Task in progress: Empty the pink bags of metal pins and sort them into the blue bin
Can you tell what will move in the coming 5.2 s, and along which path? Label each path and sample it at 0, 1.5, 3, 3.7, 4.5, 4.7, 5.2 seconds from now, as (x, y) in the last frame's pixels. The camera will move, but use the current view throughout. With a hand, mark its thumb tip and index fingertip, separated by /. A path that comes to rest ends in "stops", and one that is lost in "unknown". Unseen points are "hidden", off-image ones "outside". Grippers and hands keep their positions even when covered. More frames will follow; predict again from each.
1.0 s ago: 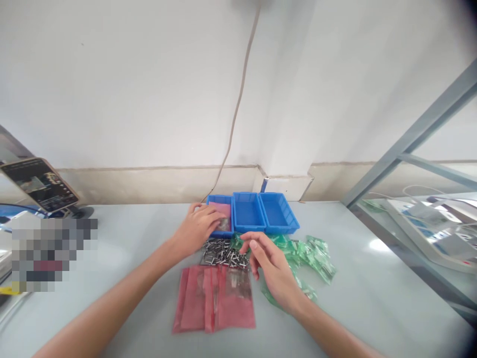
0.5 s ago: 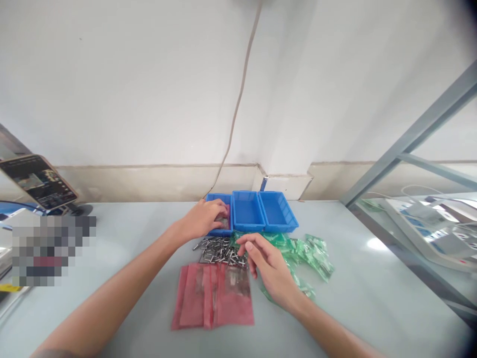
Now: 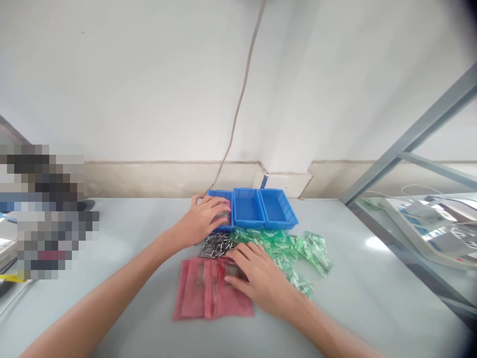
pink bag of metal pins: (233, 292) (228, 250) (230, 243) stops
left hand: (226, 217)/(231, 215) (220, 254)/(221, 252) (220, 248)/(220, 252) (219, 248)/(222, 251) stops
right hand: (228, 277)/(227, 262) (253, 247)/(230, 243) (241, 245)/(242, 256) (240, 246)/(240, 256) (241, 245)/(239, 254) (240, 246)/(239, 253) (240, 241)/(241, 247)

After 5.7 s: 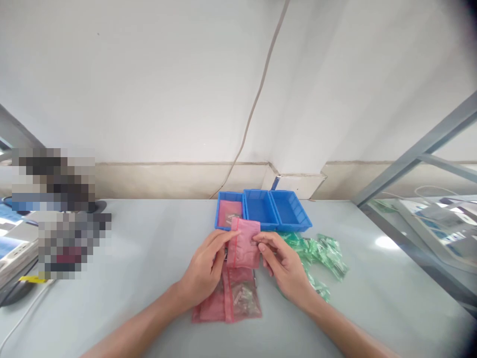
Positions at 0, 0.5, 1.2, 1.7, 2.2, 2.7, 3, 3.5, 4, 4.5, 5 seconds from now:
pink bag of metal pins: (243, 244) (247, 247) (254, 251) (248, 238) (235, 223) (232, 211) stops
left hand: (224, 245)/(240, 233) (227, 247)/(239, 241) (236, 257)/(244, 254) (224, 249)/(245, 239) (229, 221)/(230, 228) (228, 207)/(227, 189) (228, 207)/(232, 200) (230, 209)/(232, 206) (222, 213)/(226, 213) (219, 215)/(228, 218) (215, 220)/(227, 214)
right hand: (261, 244)/(255, 241) (260, 248)/(253, 243) (261, 238)/(259, 241) (263, 237)/(260, 244) (266, 233)/(256, 231) (265, 235)/(258, 232) (262, 238)/(254, 238) (254, 252)/(247, 254) (251, 261)/(244, 262) (250, 266)/(244, 265) (249, 269)/(245, 268)

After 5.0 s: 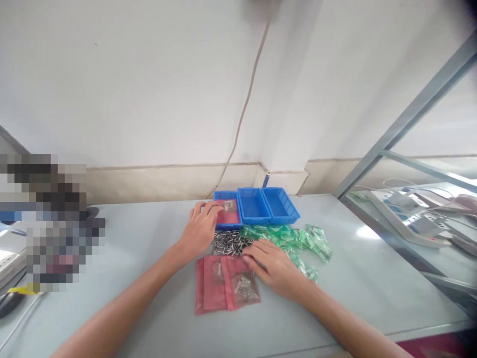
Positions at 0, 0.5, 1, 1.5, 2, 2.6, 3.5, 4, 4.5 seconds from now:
pink bag of metal pins: (240, 282) (240, 282) (240, 282) (240, 282) (240, 282) (240, 282) (246, 280) (249, 255) (252, 245)
left hand: (213, 216)/(224, 211) (210, 225)/(215, 218) (213, 227)/(220, 220) (210, 228)/(216, 220) (192, 219)/(200, 213) (197, 226)/(206, 219) (208, 234)/(220, 227) (231, 229)/(244, 222) (235, 241)/(248, 233)
right hand: (247, 258)/(243, 259) (241, 275)/(238, 256) (241, 292)/(239, 257) (247, 290)/(246, 261) (246, 289)/(244, 263) (244, 284)/(242, 265) (254, 259)/(241, 259) (263, 239)/(256, 245) (264, 230)/(262, 221)

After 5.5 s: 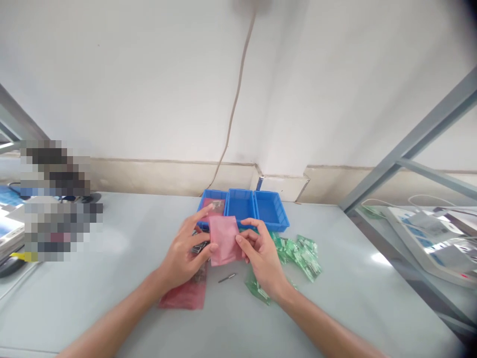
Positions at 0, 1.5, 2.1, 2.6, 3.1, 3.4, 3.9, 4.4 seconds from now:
pink bag of metal pins: (225, 241) (224, 231) (220, 231) (225, 244) (213, 211) stops
left hand: (213, 244)/(215, 247) (203, 239)/(221, 229) (210, 235)/(211, 240) (211, 242)/(213, 254) (205, 226)/(211, 212) (210, 216)/(214, 208) (215, 229)/(217, 211) (203, 219)/(209, 209)
right hand: (238, 233)/(241, 226) (238, 227)/(242, 220) (231, 236)/(227, 236) (236, 230)/(236, 234) (242, 232)/(239, 223) (234, 246)/(227, 244) (210, 288)/(205, 280) (195, 310)/(193, 276)

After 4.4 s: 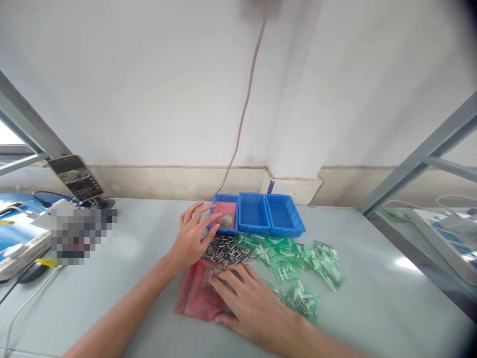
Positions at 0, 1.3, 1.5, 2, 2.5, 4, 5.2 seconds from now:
pink bag of metal pins: (205, 292) (238, 252) (241, 255) (235, 236) (239, 240) (240, 240) (243, 245)
left hand: (215, 224)/(221, 214) (219, 244)/(241, 235) (230, 248)/(237, 248) (229, 239)/(229, 244) (233, 244)/(223, 254) (232, 243)/(231, 246) (234, 247)/(228, 252)
right hand: (211, 320)/(208, 284) (250, 245)/(244, 230) (250, 243)/(242, 236) (241, 241)/(236, 241) (245, 245)/(246, 252) (245, 246)/(243, 246) (248, 251)/(243, 247)

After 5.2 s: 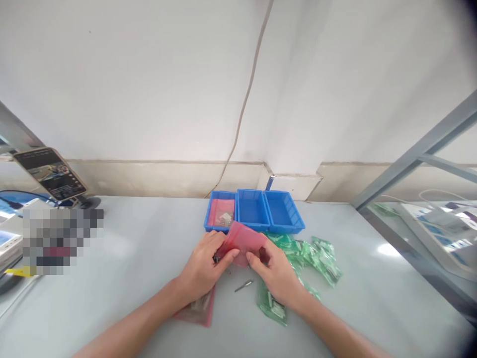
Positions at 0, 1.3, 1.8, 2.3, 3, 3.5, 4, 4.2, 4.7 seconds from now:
pink bag of metal pins: (243, 245) (239, 241) (248, 256) (242, 241) (217, 220) (223, 212) stops
pink bag of metal pins: (197, 303) (197, 303) (197, 303) (197, 303) (197, 303) (197, 303) (197, 303) (195, 293) (196, 290)
left hand: (235, 248)/(228, 254) (233, 246)/(229, 250) (232, 255)/(239, 259) (229, 249)/(241, 240) (215, 212)/(213, 217) (226, 204)/(223, 189) (219, 219)/(217, 225) (213, 223)/(216, 222) (188, 268)/(193, 264)
right hand: (248, 252)/(243, 247) (250, 243)/(249, 245) (255, 236)/(252, 243) (256, 238)/(260, 222) (246, 251)/(237, 249) (244, 253)/(237, 257) (221, 319)/(212, 312) (215, 335)/(209, 319) (208, 339)/(207, 304)

